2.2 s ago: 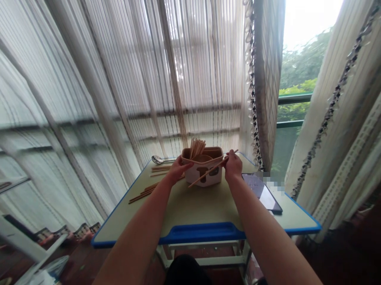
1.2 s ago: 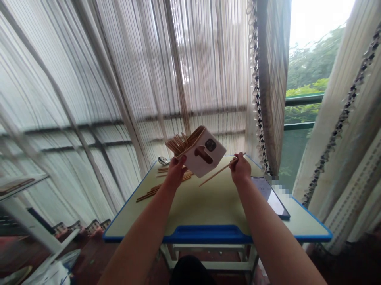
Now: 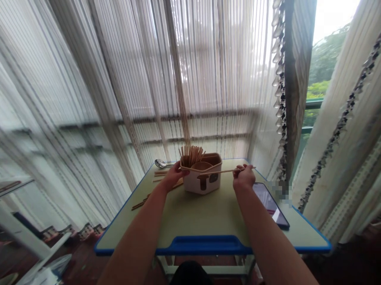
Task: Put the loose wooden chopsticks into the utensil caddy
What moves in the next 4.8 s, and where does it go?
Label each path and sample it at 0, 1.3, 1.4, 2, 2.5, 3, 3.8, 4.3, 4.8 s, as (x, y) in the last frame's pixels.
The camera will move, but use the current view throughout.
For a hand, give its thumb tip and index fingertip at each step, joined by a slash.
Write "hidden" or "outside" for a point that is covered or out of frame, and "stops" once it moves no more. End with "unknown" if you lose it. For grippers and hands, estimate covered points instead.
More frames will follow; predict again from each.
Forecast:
bundle of short pale chopsticks: (192, 155) (186, 156) (186, 156) (186, 156) (186, 156) (186, 156) (183, 157) (178, 159) (178, 160)
brown wooden chopstick: (226, 171) (214, 133) (208, 137) (196, 142) (193, 143) (200, 143) (212, 146) stops
left hand: (189, 173)/(188, 161) (199, 179)/(197, 175) (199, 178)/(198, 175) (198, 176)/(202, 170) (198, 176)/(201, 170) (199, 176)/(200, 170) (170, 161)/(175, 160) (167, 160)/(177, 161) (176, 161)/(178, 160)
right hand: (251, 164)/(244, 165) (219, 115)/(216, 119) (211, 120)/(210, 123) (195, 145)/(196, 148) (192, 145)/(192, 149) (195, 151)/(202, 155) (187, 160)/(196, 163) (180, 160)/(178, 160) (171, 161)/(176, 159)

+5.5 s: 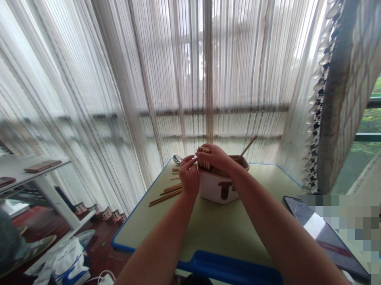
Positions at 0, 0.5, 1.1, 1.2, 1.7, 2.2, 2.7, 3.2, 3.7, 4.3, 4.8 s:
brown wooden chopstick: hidden hidden hidden hidden hidden hidden hidden hidden hidden (189, 176) (198, 155)
left hand: (193, 165)/(199, 159) (194, 166)/(201, 159) (196, 165)/(203, 163) (196, 165)/(202, 163) (186, 163)/(187, 162) (187, 163)/(188, 163) (185, 180)/(186, 178) (187, 183)/(189, 182) unknown
right hand: (197, 154)/(199, 154) (199, 154)/(199, 155) (204, 149)/(205, 151) (203, 151)/(203, 152) (195, 156)/(199, 152) (197, 164)/(199, 154) (215, 169)/(212, 158) (226, 160)/(219, 148) (244, 134)/(236, 131) (252, 165)/(255, 159) (240, 175)/(241, 166)

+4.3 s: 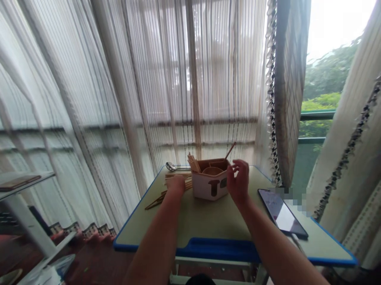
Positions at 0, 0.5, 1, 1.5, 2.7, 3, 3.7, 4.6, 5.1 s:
brown wooden chopstick: (182, 181) (191, 161) (221, 172) (229, 167) (265, 160) (260, 151) (233, 129) (228, 144) (229, 151)
left hand: (181, 182)/(182, 182) (188, 166)/(189, 159) (208, 178)/(213, 171) (215, 181)/(218, 174) (211, 180)/(209, 173) (211, 180)/(208, 176) (209, 180)/(207, 176) (211, 181)/(207, 187) (209, 179)/(206, 184)
right hand: (231, 166)/(233, 161) (223, 175)/(224, 168) (234, 168)/(231, 170) (237, 163)/(233, 161) (253, 161)/(249, 160) (247, 155)/(243, 152) (230, 132)/(227, 135) (225, 154)/(225, 156) (231, 142)/(235, 145)

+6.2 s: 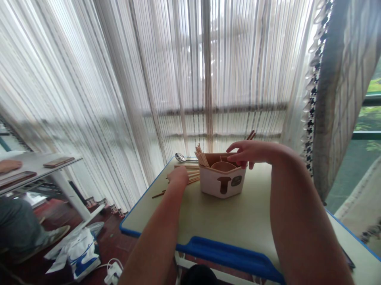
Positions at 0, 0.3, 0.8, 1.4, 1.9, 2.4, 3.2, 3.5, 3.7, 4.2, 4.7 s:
brown wooden chopstick: (252, 139) (252, 139) (252, 139) (252, 139) (252, 139) (252, 139) (252, 139) (252, 139) (252, 139) (242, 140) (236, 140)
brown wooden chopstick: (249, 137) (249, 137) (249, 137) (249, 137) (249, 137) (249, 137) (249, 137) (249, 137) (249, 137) (240, 140) (235, 140)
brown wooden chopstick: hidden (181, 166) (179, 145) (194, 144) (206, 139) (215, 132) (247, 129) (239, 137) (240, 143) (235, 142) (233, 143)
left hand: (184, 176)/(184, 174) (179, 170)/(180, 169) (179, 157)/(177, 156) (183, 157)/(183, 156) (189, 157)/(187, 153) (189, 157)/(187, 152) (194, 163)/(192, 159) stops
right hand: (226, 160)/(226, 154) (228, 157)/(228, 151) (229, 148)/(228, 145) (206, 135)/(206, 141) (221, 122)/(220, 127) (220, 123)/(219, 128) (245, 126)/(243, 129) (236, 138)/(237, 138) (241, 134)/(248, 121) (233, 135)/(244, 127) (230, 127)/(232, 129)

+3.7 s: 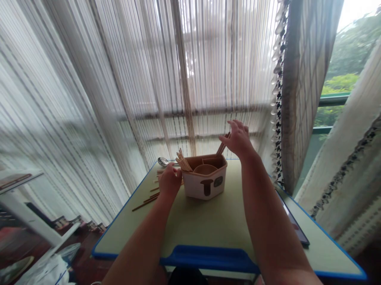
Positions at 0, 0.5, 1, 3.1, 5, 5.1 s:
brown wooden chopstick: (224, 146) (220, 146) (213, 147) (226, 146) stops
brown wooden chopstick: (221, 146) (217, 145) (212, 147) (225, 146) stops
left hand: (178, 170)/(175, 164) (178, 168)/(175, 164) (178, 168)/(177, 165) (173, 181)/(172, 181) (171, 163)/(173, 161) (172, 163)/(174, 163)
right hand: (221, 137)/(226, 124) (214, 138)/(224, 129) (210, 130)/(212, 132) (233, 131)/(249, 112) (251, 108)/(243, 109) (250, 110)/(244, 111)

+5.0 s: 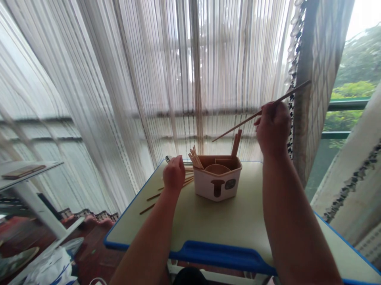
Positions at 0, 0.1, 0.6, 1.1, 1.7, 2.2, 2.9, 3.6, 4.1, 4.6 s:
brown wooden chopstick: (261, 111) (258, 115) (258, 116) (242, 134) (236, 146) (232, 146) (236, 142) stops
brown wooden chopstick: (150, 207) (150, 207) (150, 207) (150, 207) (150, 207) (150, 207) (150, 207) (150, 207) (150, 207) (161, 192)
left hand: (181, 159)/(182, 158) (182, 159)/(183, 160) (185, 163)/(185, 167) (185, 165)/(185, 170) (187, 168)/(186, 173) (188, 167)/(186, 173) (188, 167)/(187, 173) (190, 177)/(185, 175) (182, 185)/(182, 183) unknown
right hand: (266, 106)/(256, 108) (264, 108)/(257, 109) (255, 112)/(253, 115) (238, 130)/(239, 128) (235, 134)/(233, 129) (232, 135)/(237, 135) (228, 149)/(229, 146) (228, 143)/(232, 139) (240, 123)/(248, 112) (238, 121)/(237, 119)

